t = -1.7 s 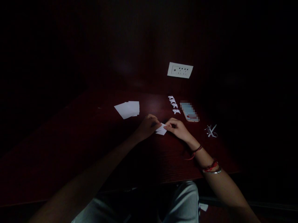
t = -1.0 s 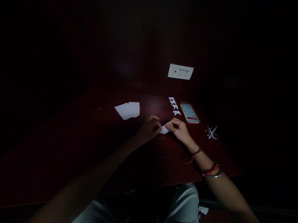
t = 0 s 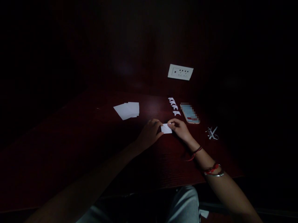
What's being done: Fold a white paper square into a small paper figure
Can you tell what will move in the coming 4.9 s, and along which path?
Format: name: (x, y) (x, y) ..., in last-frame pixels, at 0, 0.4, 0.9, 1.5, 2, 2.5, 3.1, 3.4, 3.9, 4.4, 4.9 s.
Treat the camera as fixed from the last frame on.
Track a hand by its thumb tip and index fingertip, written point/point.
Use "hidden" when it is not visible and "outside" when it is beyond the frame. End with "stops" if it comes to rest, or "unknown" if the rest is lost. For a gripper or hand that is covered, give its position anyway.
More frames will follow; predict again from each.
white folded paper square: (166, 129) (167, 129) (163, 132) (162, 134) (163, 135) (160, 130) (165, 132) stops
left hand: (162, 132)/(163, 127) (161, 130)/(162, 129) (159, 139)/(161, 134) (159, 135)/(161, 131) (158, 135)/(161, 134) (152, 127)/(155, 124) (152, 126)/(156, 128) (152, 127)/(157, 127) (160, 128)/(157, 119) (158, 131)/(160, 118) (159, 131)/(161, 117)
right hand: (169, 125)/(168, 124) (169, 124)/(168, 124) (174, 131)/(171, 135) (169, 142)/(165, 139) (168, 142)/(166, 136) (165, 140)/(163, 132) (174, 132)/(172, 131) (174, 136)/(171, 134) (166, 143)/(164, 132) (164, 144)/(163, 124) (163, 144)/(163, 122)

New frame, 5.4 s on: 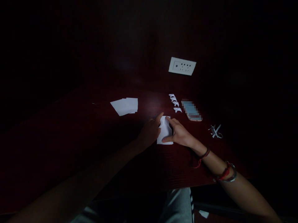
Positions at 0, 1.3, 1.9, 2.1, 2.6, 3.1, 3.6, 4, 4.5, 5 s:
white folded paper square: (164, 130) (165, 134) (166, 137) (166, 135) (167, 136) (165, 137) (163, 133) (164, 136) (165, 132) (164, 130)
left hand: (159, 129)/(163, 114) (161, 127)/(164, 124) (161, 128)/(161, 126) (161, 128)/(158, 128) (164, 127)/(164, 128) (164, 129)/(165, 128) (163, 126)/(164, 126) (167, 127)/(165, 129) (167, 125)/(165, 128) (161, 122)/(161, 126)
right hand: (163, 142)/(164, 117) (170, 126)/(165, 123) (167, 129)/(164, 124) (167, 127)/(164, 124) (166, 126)/(165, 126) (169, 124)/(168, 127) stops

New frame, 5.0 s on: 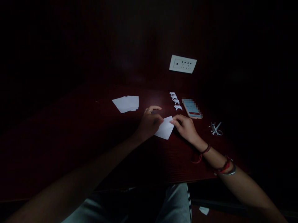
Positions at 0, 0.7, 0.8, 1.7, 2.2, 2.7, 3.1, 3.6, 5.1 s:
left hand: (162, 119)/(162, 124) (157, 121)/(161, 119) (160, 128)/(163, 123) (160, 129)/(163, 121) (161, 129)/(166, 120) (162, 129)/(167, 118) (164, 127)/(165, 114) (165, 126)/(165, 119) (164, 123)/(168, 118)
right hand: (171, 121)/(171, 124) (171, 126)/(171, 115) (173, 125)/(173, 115) (173, 125)/(175, 115) (173, 123)/(172, 111) (170, 124)/(170, 113) (171, 125)/(167, 122) (170, 125)/(166, 122) (170, 122)/(169, 125)

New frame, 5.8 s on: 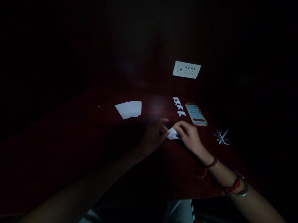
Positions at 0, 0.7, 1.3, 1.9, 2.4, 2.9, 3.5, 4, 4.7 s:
white folded paper square: (173, 133) (171, 135) (170, 136) (173, 135) (170, 136) (170, 137) (170, 138) (170, 138) (167, 139)
left hand: (168, 133)/(169, 121) (166, 132)/(168, 133) (169, 134)/(168, 135) (168, 141)/(170, 135) (168, 141)/(169, 140) (163, 141)/(170, 140) (162, 142)/(172, 141) (161, 144)/(171, 139) (158, 142)/(169, 139)
right hand: (176, 127)/(174, 129) (174, 131)/(173, 135) (172, 132)/(171, 134) (174, 130)/(173, 128) (178, 141)/(171, 135) (177, 142)/(171, 137) (175, 138)/(173, 140) (174, 135)/(176, 136) (176, 141)/(168, 141)

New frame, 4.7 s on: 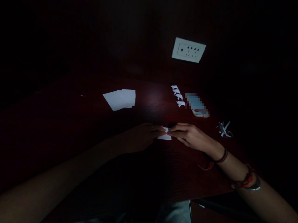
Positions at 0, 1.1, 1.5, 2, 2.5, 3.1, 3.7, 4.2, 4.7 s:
left hand: (154, 138)/(167, 134) (156, 143)/(169, 140) (145, 143)/(166, 142) (147, 143)/(166, 142) (148, 145)/(166, 141) (147, 144)/(165, 143) (149, 146)/(163, 144) (151, 144)/(166, 141) (155, 146)/(165, 142)
right hand: (176, 136)/(166, 136) (170, 133)/(166, 119) (168, 134)/(163, 121) (170, 141)/(161, 131) (171, 143)/(163, 132) (175, 147)/(163, 138) (174, 135)/(169, 116) (170, 131)/(164, 115) (166, 128)/(161, 114)

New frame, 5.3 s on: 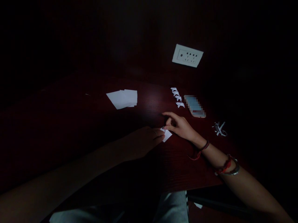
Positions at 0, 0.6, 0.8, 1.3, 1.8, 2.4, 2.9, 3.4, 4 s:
left hand: (157, 143)/(166, 139) (158, 143)/(167, 139) (155, 143)/(165, 138) (150, 143)/(163, 138) (152, 141)/(163, 139) stops
right hand: (164, 129)/(162, 115) (162, 125)/(162, 115) (169, 127)/(167, 113) (171, 135)/(161, 126) (176, 129)/(169, 115) (166, 128)/(165, 113) (167, 129)/(164, 114) (171, 133)/(162, 122) (171, 133)/(161, 122)

